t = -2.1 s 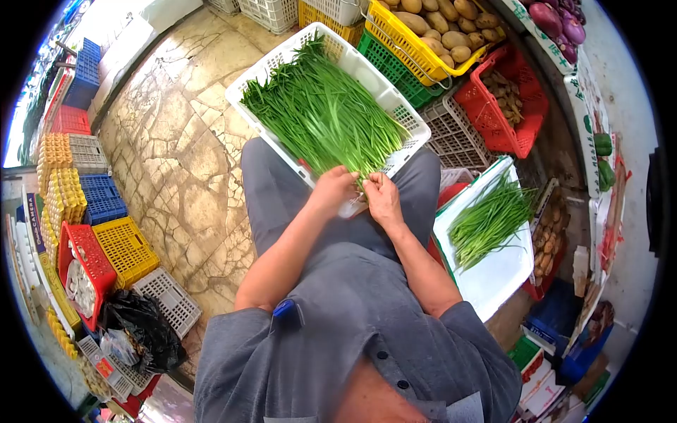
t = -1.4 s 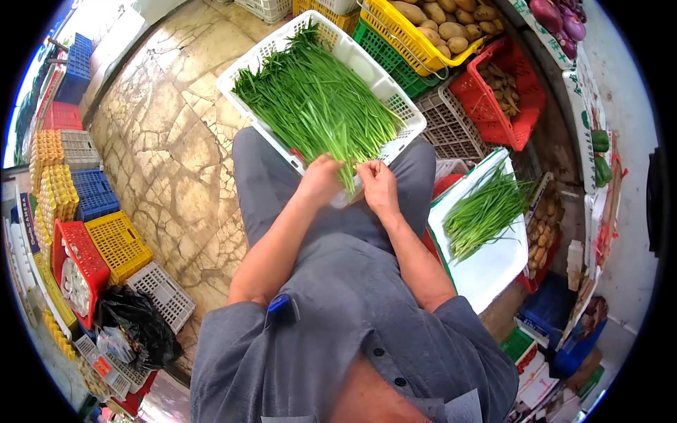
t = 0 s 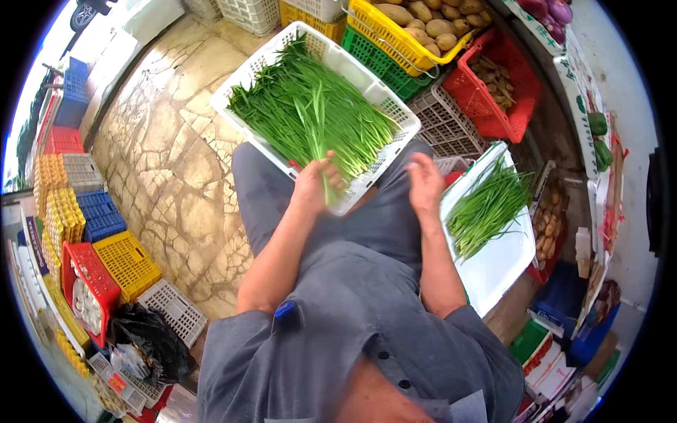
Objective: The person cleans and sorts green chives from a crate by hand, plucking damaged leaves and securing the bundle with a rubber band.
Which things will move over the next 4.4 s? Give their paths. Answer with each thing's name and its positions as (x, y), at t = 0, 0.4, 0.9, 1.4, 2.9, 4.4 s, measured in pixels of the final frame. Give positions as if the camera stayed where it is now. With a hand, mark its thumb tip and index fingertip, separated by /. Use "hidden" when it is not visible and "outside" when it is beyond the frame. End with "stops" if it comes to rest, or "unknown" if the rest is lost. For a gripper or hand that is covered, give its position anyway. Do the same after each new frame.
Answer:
bunch of green chives: (316, 132) (310, 139) (331, 145) (327, 140) (347, 133) (352, 135)
left hand: (326, 162)/(332, 154) (321, 160)/(327, 147) (335, 168)/(343, 166) (336, 167)/(341, 163) (348, 171)/(346, 178) (338, 177)/(331, 160)
right hand: (412, 165)/(416, 156) (342, 193)/(339, 199) (355, 182)/(351, 188) (355, 184)/(353, 190) (372, 127)/(377, 125) (375, 121)/(380, 133)

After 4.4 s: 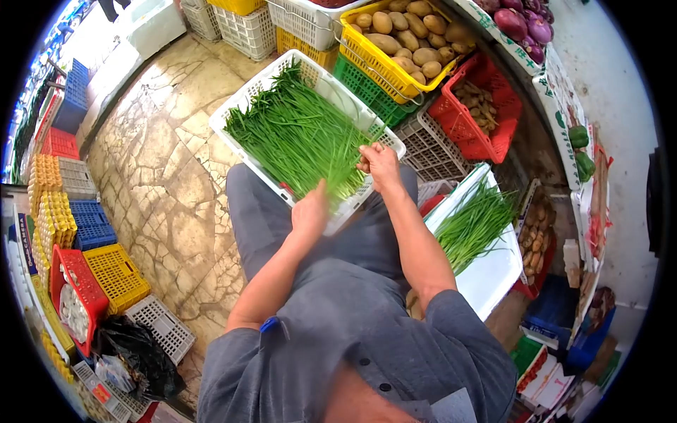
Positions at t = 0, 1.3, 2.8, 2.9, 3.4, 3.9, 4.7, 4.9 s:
bunch of green chives: (341, 159) (276, 142) (283, 151) (289, 153) (319, 167) (316, 164) (323, 164) (317, 163)
left hand: (327, 198)/(321, 182) (285, 168)/(295, 168) (305, 176)/(308, 176) (313, 179)/(316, 182) (321, 188)/(324, 183) (321, 188)/(321, 180) (328, 191)/(330, 184) (329, 191)/(331, 183)
right hand: (362, 145)/(367, 156) (352, 174)/(353, 171) (338, 181)/(337, 182) (339, 181)/(337, 183) (332, 198)/(332, 198) (334, 198)/(338, 195) (338, 196)/(339, 196) (327, 204)/(335, 205)

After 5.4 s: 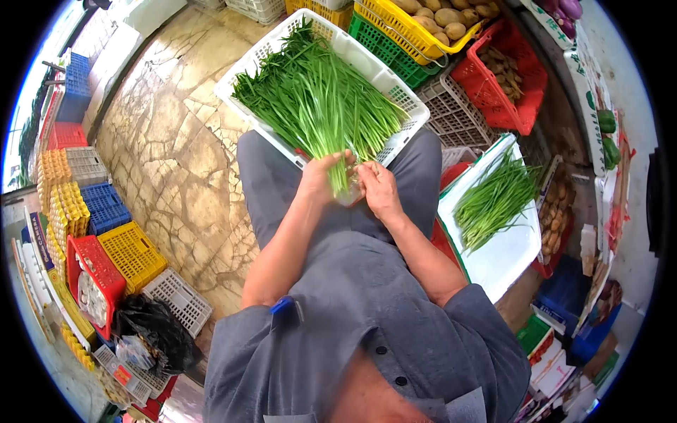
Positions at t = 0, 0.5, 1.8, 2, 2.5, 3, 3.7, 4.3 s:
bunch of green chives: (326, 129) (316, 124) (277, 117) (273, 118) (273, 118) (280, 111) (337, 129) (329, 129)
left hand: (337, 153)/(346, 150) (327, 148)/(335, 146) (304, 141)/(304, 136) (301, 140)/(301, 136) (302, 139)/(302, 135) (305, 140)/(305, 135) (347, 158)/(351, 151) (345, 158)/(348, 151)
right hand: (360, 168)/(355, 173) (350, 181)/(349, 189) (352, 142)/(360, 141) (354, 133)/(362, 134) (343, 140)/(353, 137) (382, 121)/(382, 125) (359, 172)/(364, 151) (360, 164)/(366, 156)

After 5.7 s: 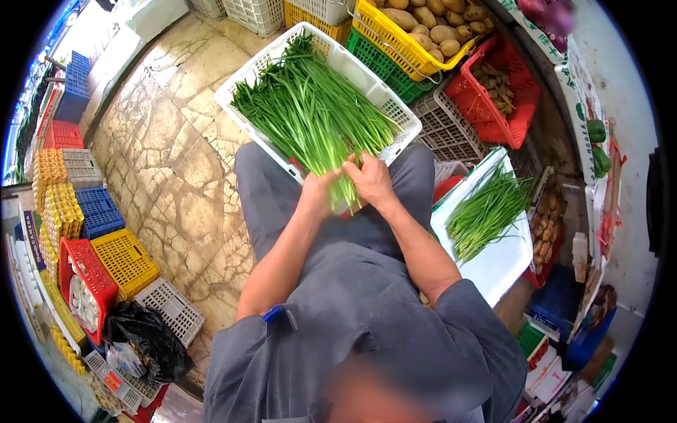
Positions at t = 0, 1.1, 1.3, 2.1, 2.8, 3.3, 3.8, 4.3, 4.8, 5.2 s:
bunch of green chives: (320, 143) (320, 143) (319, 141) (336, 130) (349, 132) (353, 134) (346, 134) (336, 131) (336, 130) (362, 118)
single chive stalk: hidden (433, 172) (469, 171) hidden hidden hidden hidden hidden hidden hidden
left hand: (339, 170)/(340, 159) (334, 167)/(337, 161) (334, 169)/(336, 158) (352, 185)/(351, 166) (353, 189)/(353, 177) (355, 188)/(356, 177) (355, 184)/(355, 171) (349, 180)/(350, 169) (350, 179)/(349, 168) (367, 189)/(358, 167)
right hand: (347, 164)/(352, 162) (441, 167)/(437, 165) (494, 169)/(488, 166) (419, 139)/(416, 134) (397, 127)/(405, 127) (450, 146)/(453, 152) (368, 168)/(371, 170) (359, 214)/(360, 209) (459, 175)/(461, 170) (357, 164)/(354, 154)

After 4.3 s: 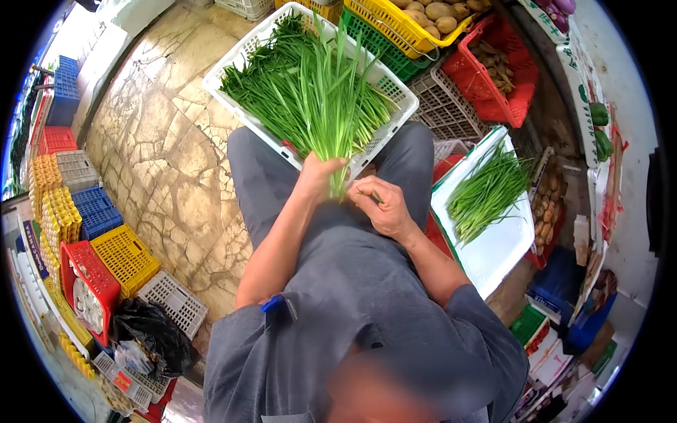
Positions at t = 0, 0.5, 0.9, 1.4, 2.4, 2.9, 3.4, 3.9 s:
bunch of green chives: (329, 111) (328, 110) (355, 96) (361, 113) (336, 126) (332, 128) (330, 126) (327, 122)
left hand: (344, 161)/(345, 149) (345, 160)/(343, 149) (363, 170)/(354, 147) (342, 158)/(337, 152) (340, 147)/(344, 139) stops
right hand: (355, 197)/(356, 192) (459, 153)/(461, 149) (352, 144)/(348, 134) (369, 156)/(355, 146) (367, 157)/(360, 152) (377, 149)/(368, 149) (358, 166)/(366, 162) (354, 139)/(351, 129)

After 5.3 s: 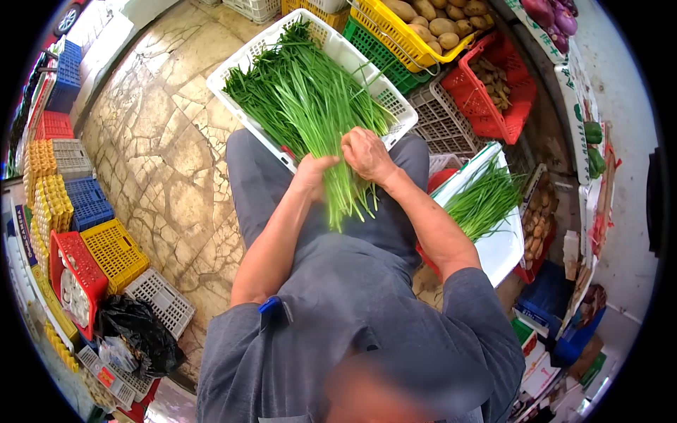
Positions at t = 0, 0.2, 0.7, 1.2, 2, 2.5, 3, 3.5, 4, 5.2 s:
left hand: (337, 158)/(340, 149) (336, 158)/(340, 147) (334, 157)/(338, 149) (337, 159)/(340, 149) (339, 157)/(343, 149) (340, 155)/(343, 145) (337, 154)/(339, 147) (335, 154)/(338, 147) (329, 152)/(336, 146) (326, 149)/(338, 147)
right hand: (346, 145)/(347, 144) (352, 135)/(352, 133) (448, 139)/(457, 131) (383, 163)/(385, 162) (362, 179)/(366, 164) (349, 186)/(350, 171) (353, 181)/(357, 167) (358, 180)/(358, 174) (433, 142)/(443, 131) (362, 172)/(363, 172)

